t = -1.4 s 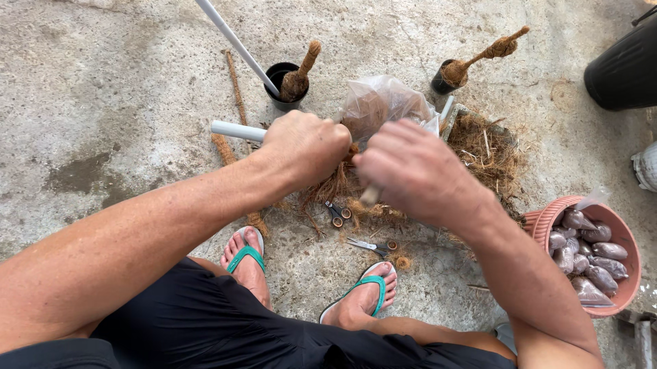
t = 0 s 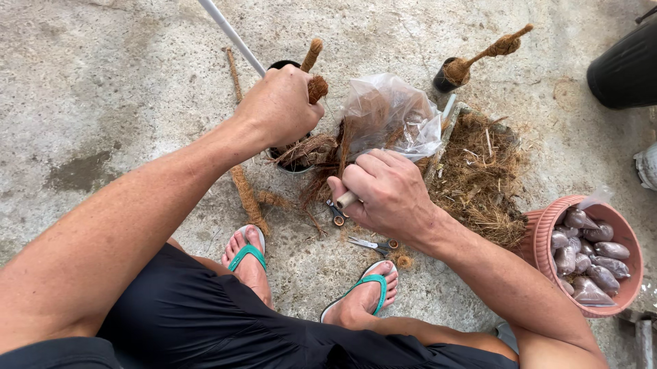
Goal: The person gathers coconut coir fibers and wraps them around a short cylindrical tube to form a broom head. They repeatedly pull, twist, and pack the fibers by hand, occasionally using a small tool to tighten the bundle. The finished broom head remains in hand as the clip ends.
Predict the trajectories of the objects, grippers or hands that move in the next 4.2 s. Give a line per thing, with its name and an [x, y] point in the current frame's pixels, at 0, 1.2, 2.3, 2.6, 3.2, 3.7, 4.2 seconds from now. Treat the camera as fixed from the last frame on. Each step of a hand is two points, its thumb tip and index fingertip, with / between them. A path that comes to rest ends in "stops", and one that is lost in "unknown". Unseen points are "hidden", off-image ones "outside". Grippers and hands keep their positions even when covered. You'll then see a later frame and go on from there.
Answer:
white pipe wrapped in coir fibers: [289, 107] [295, 141] [317, 124] [284, 124] [313, 144] [320, 140] [315, 137]
cardboard thread spool tube: [359, 192] [415, 138] [365, 169] [338, 197] [434, 135] [416, 123] [360, 188]
left hand: [320, 105]/[308, 110] [337, 158]/[331, 155] [338, 122]/[327, 118] [317, 117]/[315, 119] [355, 150]/[347, 151] [377, 148]/[353, 139] [343, 136]/[331, 130]
right hand: [332, 183]/[359, 189] [387, 126]/[412, 142] [337, 163]/[354, 173] [327, 205]/[343, 191] [387, 127]/[419, 133] [386, 128]/[399, 144] [340, 184]/[361, 183]

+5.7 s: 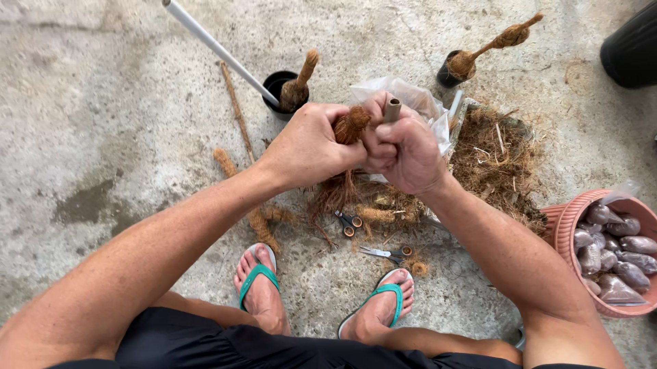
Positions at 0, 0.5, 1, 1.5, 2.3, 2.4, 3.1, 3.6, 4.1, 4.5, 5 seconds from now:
white pipe wrapped in coir fibers: [331, 149] [344, 144] [358, 132] [369, 127] [411, 129] [412, 132] [396, 131] [398, 142] [399, 148] [393, 143] [382, 145]
cardboard thread spool tube: [391, 121] [404, 122] [430, 103] [463, 95] [486, 109] [490, 109] [486, 117] [489, 130] [486, 140] [465, 143] [429, 151]
left hand: [361, 152]/[361, 144] [380, 154]/[393, 117] [379, 104]/[376, 64] [415, 115]/[428, 88] [457, 102]/[461, 106] [457, 113]/[454, 118] [432, 115]/[436, 120] [435, 133]/[433, 139] [436, 143]/[438, 143] [426, 134]/[423, 123] [408, 137]/[396, 123]
right hand: [385, 131]/[377, 120] [370, 123]/[350, 105] [392, 106]/[374, 100] [425, 90]/[401, 79] [454, 99]/[439, 81] [458, 101]/[440, 86] [472, 103]/[461, 133] [468, 112]/[454, 115] [443, 133]/[446, 126] [434, 128]/[440, 129] [411, 141]/[426, 138]

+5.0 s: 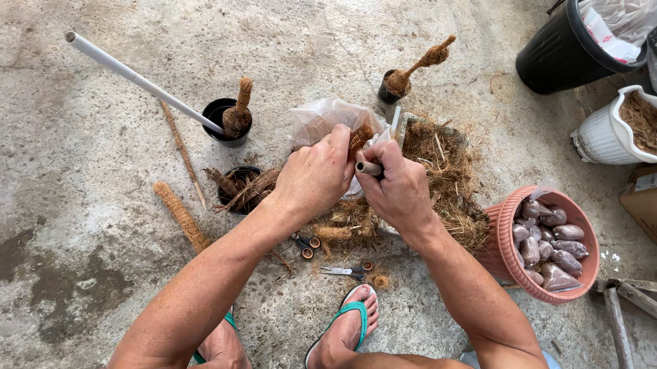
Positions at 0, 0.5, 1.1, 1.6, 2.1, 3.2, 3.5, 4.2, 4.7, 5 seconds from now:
white pipe wrapped in coir fibers: [328, 166] [313, 173] [316, 196] [308, 182] [326, 205] [335, 185] [339, 187] [318, 185] [324, 201] [335, 207]
cardboard thread spool tube: [373, 169] [363, 194] [401, 176] [360, 244] [410, 176] [420, 181] [414, 206] [356, 237] [376, 219] [410, 171]
left hand: [353, 156]/[339, 144] [337, 167]/[335, 155] [354, 203]/[345, 188] [343, 182]/[327, 170] [362, 217]/[348, 203] [366, 178]/[357, 188] [368, 182]/[360, 181] [351, 181]/[342, 161] [360, 205]/[354, 195] [363, 222]/[370, 201]
right hand: [355, 161]/[369, 157] [357, 197]/[372, 188] [373, 181]/[391, 181] [363, 238]/[371, 231] [378, 180]/[405, 179] [404, 177]/[410, 196] [388, 198]/[401, 216] [345, 238]/[364, 230] [360, 222]/[374, 208] [379, 186]/[404, 185]

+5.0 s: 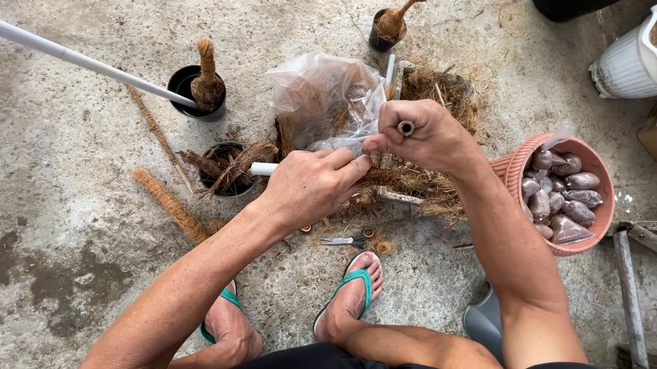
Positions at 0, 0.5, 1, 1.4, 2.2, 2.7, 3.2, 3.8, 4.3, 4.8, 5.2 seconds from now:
white pipe wrapped in coir fibers: [323, 174] [330, 178] [336, 164] [333, 154] [324, 144] [314, 150] [317, 161] [335, 171] [344, 175] stops
cardboard thread spool tube: [406, 128] [419, 134] [404, 142] [422, 145] [359, 199] [354, 206] [376, 175] [424, 138] [424, 138] [416, 140] [412, 140]
left hand: [356, 188]/[362, 165] [359, 192]/[366, 165] [367, 169]/[369, 157] [346, 137]/[358, 141] [348, 138]/[342, 118] [340, 146]/[327, 129] [337, 167]/[341, 161] [361, 194]/[371, 175] [369, 192]/[376, 177] [373, 186]/[372, 179] [368, 186]/[377, 171]
right hand: [371, 147]/[400, 144] [377, 147]/[409, 146] [385, 144]/[393, 150] [407, 144]/[412, 163] [339, 204]/[358, 197] [341, 204]/[359, 199] [362, 179]/[376, 170] [387, 159]/[420, 154] [393, 160]/[420, 152] [389, 159]/[413, 155] [390, 150]/[406, 153]

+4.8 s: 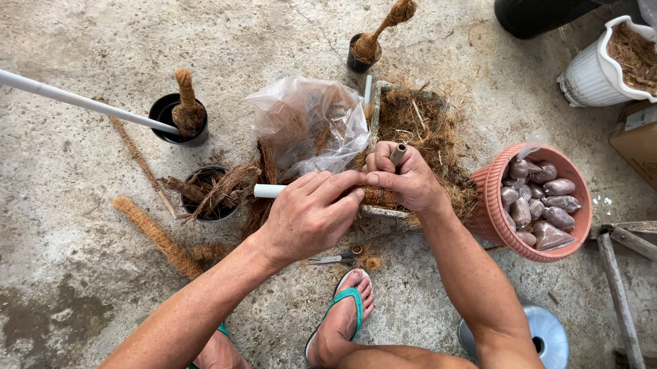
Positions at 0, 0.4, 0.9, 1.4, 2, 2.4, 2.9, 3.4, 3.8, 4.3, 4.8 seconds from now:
white pipe wrapped in coir fibers: [328, 193] [329, 194] [311, 163] [309, 166] [310, 170] [308, 183] [311, 184] [310, 182] [315, 190] [328, 206] [335, 210]
cardboard thread spool tube: [396, 158] [393, 158] [390, 177] [360, 209] [352, 218] [348, 232] [352, 236] [348, 246] [356, 239] [401, 165] [398, 166]
left hand: [355, 205]/[354, 199] [351, 205]/[358, 191] [328, 163]/[322, 143] [329, 162]/[319, 139] [326, 169]/[324, 165] [325, 179]/[328, 175] [320, 192]/[340, 150] [333, 181]/[331, 157] [340, 194]/[329, 187] [355, 220]/[343, 212] [359, 224]/[356, 214]
right hand: [372, 178]/[394, 172] [372, 168]/[388, 171] [366, 175]/[380, 190] [338, 204]/[359, 209] [334, 214]/[353, 213] [346, 226]/[356, 224] [351, 230]/[355, 224] [348, 242]/[356, 236] [351, 230]/[362, 225] [365, 176]/[398, 176] [371, 183]/[394, 181]

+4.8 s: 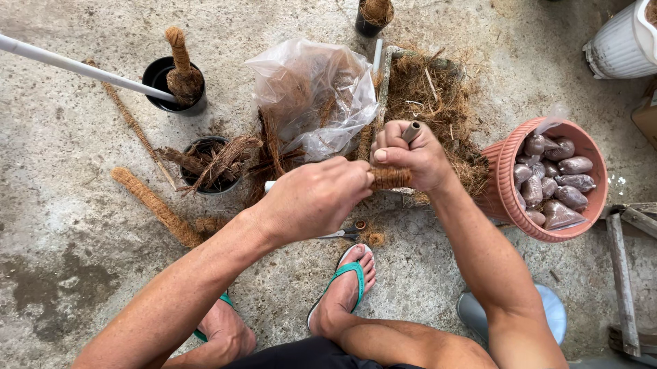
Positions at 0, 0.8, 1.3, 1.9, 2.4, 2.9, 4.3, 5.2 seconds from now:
white pipe wrapped in coir fibers: [339, 182] [322, 153] [318, 147] [318, 167] [329, 179] [327, 166] [308, 161] [338, 162]
cardboard thread spool tube: [409, 136] [391, 164] [368, 200] [358, 215] [391, 136] [381, 161] [343, 224] [397, 138]
left hand: [364, 199]/[362, 188] [347, 152]/[327, 139] [338, 149]/[324, 138] [345, 175]/[337, 163] [352, 197]/[341, 179] [346, 169]/[334, 156] [329, 166]/[318, 158] [355, 170]/[341, 161]
right hand: [378, 154]/[403, 152] [371, 162]/[381, 178] [347, 191]/[369, 195] [350, 218]/[365, 200] [359, 157]/[389, 153] [362, 161]/[369, 174] [345, 222]/[352, 217] [372, 149]/[380, 152]

